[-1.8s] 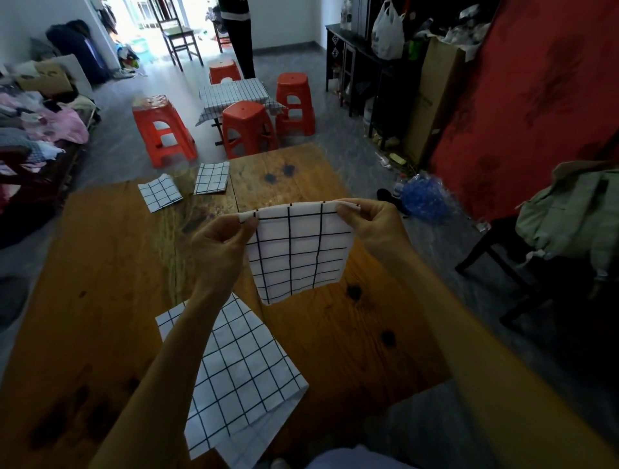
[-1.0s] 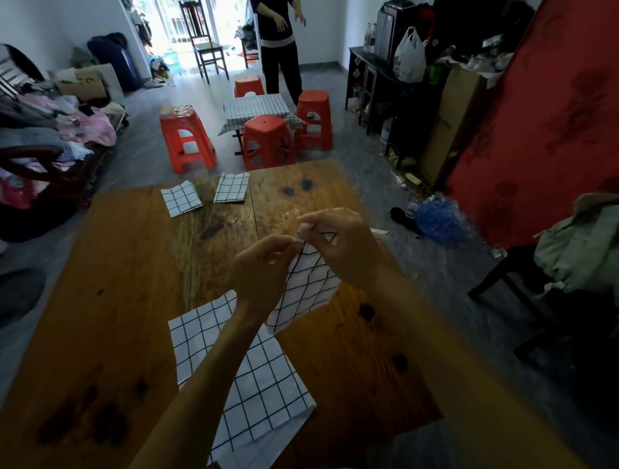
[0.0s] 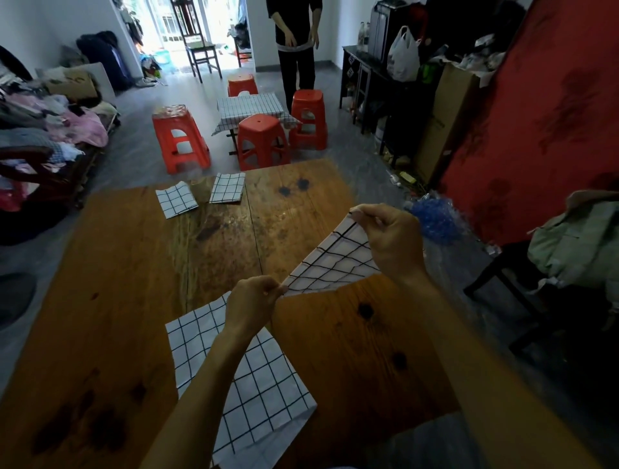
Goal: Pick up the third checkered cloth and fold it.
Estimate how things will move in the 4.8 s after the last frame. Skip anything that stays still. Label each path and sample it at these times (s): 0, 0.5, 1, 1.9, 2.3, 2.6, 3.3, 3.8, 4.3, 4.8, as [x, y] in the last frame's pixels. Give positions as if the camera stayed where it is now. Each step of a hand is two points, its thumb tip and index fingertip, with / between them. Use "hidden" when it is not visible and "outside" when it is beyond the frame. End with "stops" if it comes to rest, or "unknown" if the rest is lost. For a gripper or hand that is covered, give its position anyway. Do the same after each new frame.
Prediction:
white checkered cloth: [337, 259] [336, 273] [345, 252] [333, 259] [351, 268] [352, 273] [341, 269] [351, 272] [345, 291] [334, 295]
left hand: [286, 284]/[282, 287] [316, 256]/[321, 255] [322, 261]/[318, 253] [334, 229]/[342, 238] [343, 242]/[338, 233] [327, 250]/[329, 245] [311, 236]/[317, 231] [340, 244]/[329, 224] [342, 244]/[335, 241] [311, 219]/[303, 228]
right hand: [354, 211]/[353, 206] [341, 226]/[338, 221] [362, 199]/[360, 195] [352, 232]/[348, 219] [362, 228]/[357, 237] [373, 234]/[363, 242] [375, 229]/[369, 229] [364, 234]/[355, 234] [343, 241]/[336, 242] [348, 240]/[341, 247]

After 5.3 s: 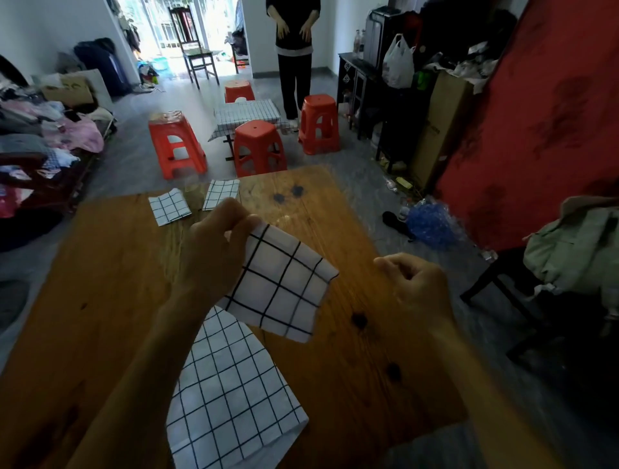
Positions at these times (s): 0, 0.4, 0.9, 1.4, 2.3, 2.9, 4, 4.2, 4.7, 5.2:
white checkered cloth: [278, 282] [301, 304] [311, 296] [265, 276] [319, 314] [601, 389] [562, 147] [517, 126] [443, 94] [378, 95]
left hand: [254, 215]/[250, 222] [292, 230]/[285, 240] [284, 229]/[279, 237] [263, 228]/[261, 234] [293, 307]/[296, 299] [579, 368]/[575, 349] [542, 137]/[536, 115] [502, 117]/[496, 98] [437, 90]/[423, 80] [373, 96]/[360, 92]
right hand: [377, 255]/[372, 264] [306, 236]/[316, 264] [337, 257]/[358, 283] [364, 256]/[372, 284] [345, 305]/[340, 303] outside [588, 136]/[564, 133] [532, 117]/[519, 113] [449, 88]/[442, 82] [381, 88]/[375, 82]

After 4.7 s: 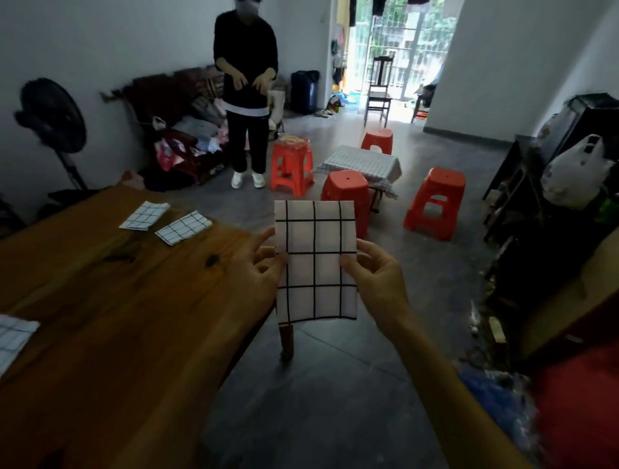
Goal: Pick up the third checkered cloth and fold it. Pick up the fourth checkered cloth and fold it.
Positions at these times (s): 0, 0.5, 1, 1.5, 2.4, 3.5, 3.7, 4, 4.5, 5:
white checkered cloth: [315, 261] [307, 205] [258, 196] [235, 208] [234, 241] hidden hidden hidden hidden hidden
left hand: [287, 249]/[277, 224] [283, 208]/[271, 196] [243, 204]/[227, 202] [229, 212]/[216, 211] [236, 248]/[225, 256] [502, 147]/[509, 162] [583, 135]/outside unknown
right hand: [342, 257]/[342, 240] [320, 202]/[316, 190] [266, 186]/[260, 182] [235, 198]/[229, 199] [228, 232]/[217, 236] [452, 133]/[450, 148] [527, 138]/[545, 152] unknown

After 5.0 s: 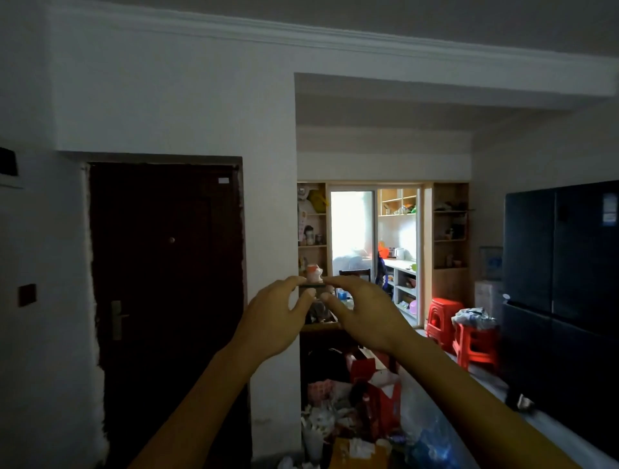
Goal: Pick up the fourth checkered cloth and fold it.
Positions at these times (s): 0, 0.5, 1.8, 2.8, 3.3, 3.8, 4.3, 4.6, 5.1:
left hand: [312, 286]/[309, 272] [329, 268]/[331, 264] [489, 263]/[499, 262] outside outside outside outside outside outside
right hand: [322, 292]/[319, 274] [345, 273]/[347, 265] [510, 272]/[523, 270] outside outside outside outside outside outside

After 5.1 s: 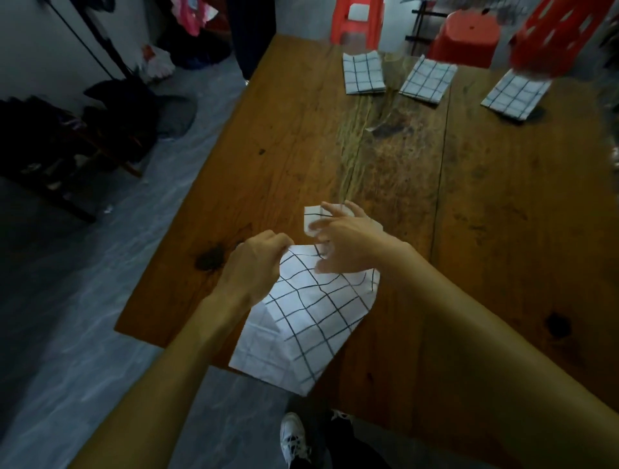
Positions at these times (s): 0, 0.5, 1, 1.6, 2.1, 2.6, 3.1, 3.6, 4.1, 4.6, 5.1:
white checkered cloth: [311, 300] [333, 232] [448, 140] [391, 267] [387, 328] [393, 285] [389, 273] [384, 271] stops
left hand: [286, 247]/[291, 243] [337, 139]/[338, 135] [450, 108]/[423, 75] [336, 303]/[334, 294] [318, 302]/[328, 297] [349, 229]/[360, 211] [350, 221]/[356, 202] [375, 265]/[369, 237] [363, 263]/[354, 238] [356, 264]/[346, 236] [368, 281]/[364, 252]
right hand: [314, 265]/[314, 248] [402, 197]/[419, 188] [571, 112]/[587, 99] [458, 349]/[461, 331] [462, 361]/[469, 335] [460, 276]/[469, 247] [451, 255]/[459, 231] [401, 271]/[414, 250] [397, 267]/[414, 246] [387, 274]/[401, 253] [388, 277]/[402, 255]

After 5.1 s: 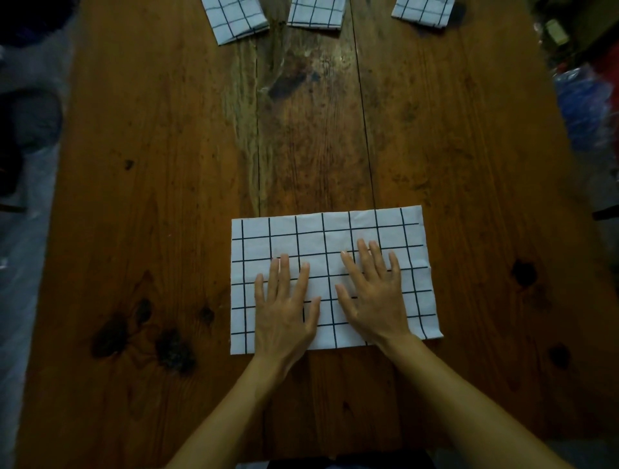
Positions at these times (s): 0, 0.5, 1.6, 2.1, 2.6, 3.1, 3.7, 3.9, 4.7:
left hand: [315, 297]/[301, 262] [312, 309]/[293, 274] [307, 311]/[283, 273] [299, 308]/[283, 273] [312, 298]/[299, 266] [276, 298]/[257, 264] [300, 301]/[282, 265] [276, 305]/[253, 268] [315, 341]/[312, 333]
right hand: [337, 283]/[347, 250] [350, 304]/[365, 265] [362, 299]/[377, 262] [333, 302]/[337, 268] [331, 290]/[333, 256] [378, 290]/[384, 257] [365, 293]/[362, 262] [365, 293]/[362, 260] [338, 352]/[338, 317]

